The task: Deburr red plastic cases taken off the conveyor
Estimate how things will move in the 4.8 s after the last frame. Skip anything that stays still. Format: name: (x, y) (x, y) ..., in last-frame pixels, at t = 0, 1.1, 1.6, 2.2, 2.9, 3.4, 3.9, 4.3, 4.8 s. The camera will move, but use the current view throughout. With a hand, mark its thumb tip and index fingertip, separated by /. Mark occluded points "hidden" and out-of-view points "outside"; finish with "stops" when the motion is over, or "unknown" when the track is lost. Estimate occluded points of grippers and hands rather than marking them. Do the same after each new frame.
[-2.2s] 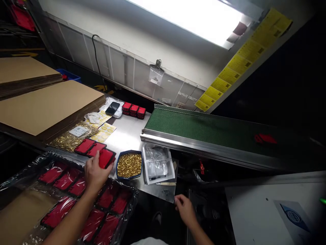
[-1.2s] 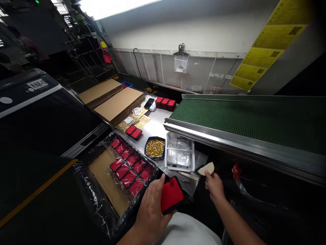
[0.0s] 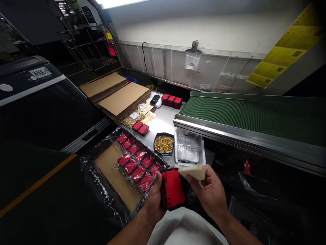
red plastic case with black rim: (173, 189) (173, 182) (171, 178) (177, 188) (185, 183) (180, 178) (179, 189) (181, 191) (183, 191)
pale wooden scraper: (194, 173) (186, 183) (212, 169) (208, 156) stops
small metal clippers: (194, 176) (194, 176) (194, 176) (194, 176) (194, 176) (194, 176) (194, 176) (195, 180) (206, 166)
left hand: (159, 171)/(172, 167) (160, 166)/(171, 162) (155, 163)/(177, 166) (166, 179)/(175, 170) (192, 208)/(186, 167) (182, 199)/(181, 164) (167, 184)/(173, 168) (168, 187)/(175, 167) (187, 206)/(187, 168)
right hand: (188, 176)/(193, 173) (180, 181)/(182, 185) (207, 166)/(211, 168) (212, 160)/(212, 160) (197, 174)/(188, 167) (213, 152)/(207, 154) (194, 180)/(194, 177) (195, 180)/(195, 181) (203, 166)/(202, 160)

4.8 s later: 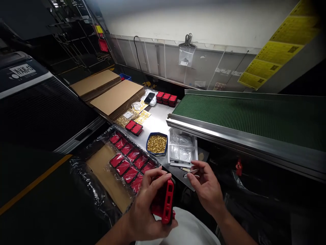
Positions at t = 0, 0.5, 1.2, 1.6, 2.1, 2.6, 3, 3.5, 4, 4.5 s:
red plastic case with black rim: (164, 201) (163, 202) (162, 203) (164, 204) (164, 204) (163, 201) (163, 205) (160, 217) (153, 219) (163, 206)
small metal clippers: (194, 171) hidden (151, 178) hidden (146, 179) hidden (151, 181) (188, 176) (193, 182) (161, 184)
left hand: (169, 217)/(169, 177) (163, 216)/(169, 177) (162, 219)/(168, 176) (160, 217)/(170, 178) (159, 215)/(170, 178) (162, 214)/(169, 176) (164, 223)/(169, 179) (154, 201)/(164, 186) (152, 185)/(149, 195) (150, 172)/(165, 179)
right hand: (189, 172)/(190, 164) (189, 189)/(188, 178) (193, 185)/(192, 176) (188, 198)/(185, 183) (191, 186)/(188, 178) (187, 186)/(187, 178) (191, 184)/(189, 177) (186, 175)/(189, 174) (192, 182)/(195, 184) (171, 186)/(171, 185)

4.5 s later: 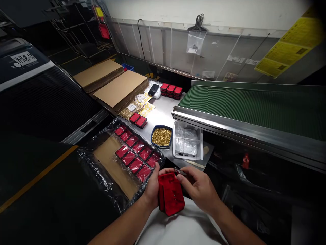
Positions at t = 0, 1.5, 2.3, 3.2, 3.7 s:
red plastic case with black rim: (171, 194) (173, 205) (183, 190) (183, 190) (188, 192)
small metal clippers: (180, 173) (170, 181) (192, 164) (189, 165) (189, 162)
left hand: (158, 163)/(173, 170) (162, 162)/(177, 178) (169, 182)/(174, 171) (190, 199)/(182, 175) (183, 201)/(183, 180)
right hand: (180, 176)/(179, 176) (175, 186)/(169, 176) (198, 162)/(188, 168) (192, 159)/(185, 170) (193, 158)/(187, 169)

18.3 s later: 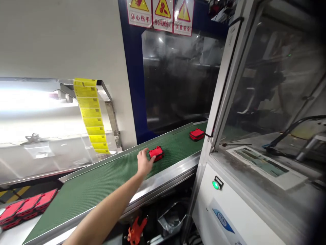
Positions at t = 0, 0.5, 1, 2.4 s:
red plastic case with black rim: (156, 154) (142, 163) hidden hidden
left hand: (156, 156)/(153, 150) (141, 171)/(132, 158) unknown

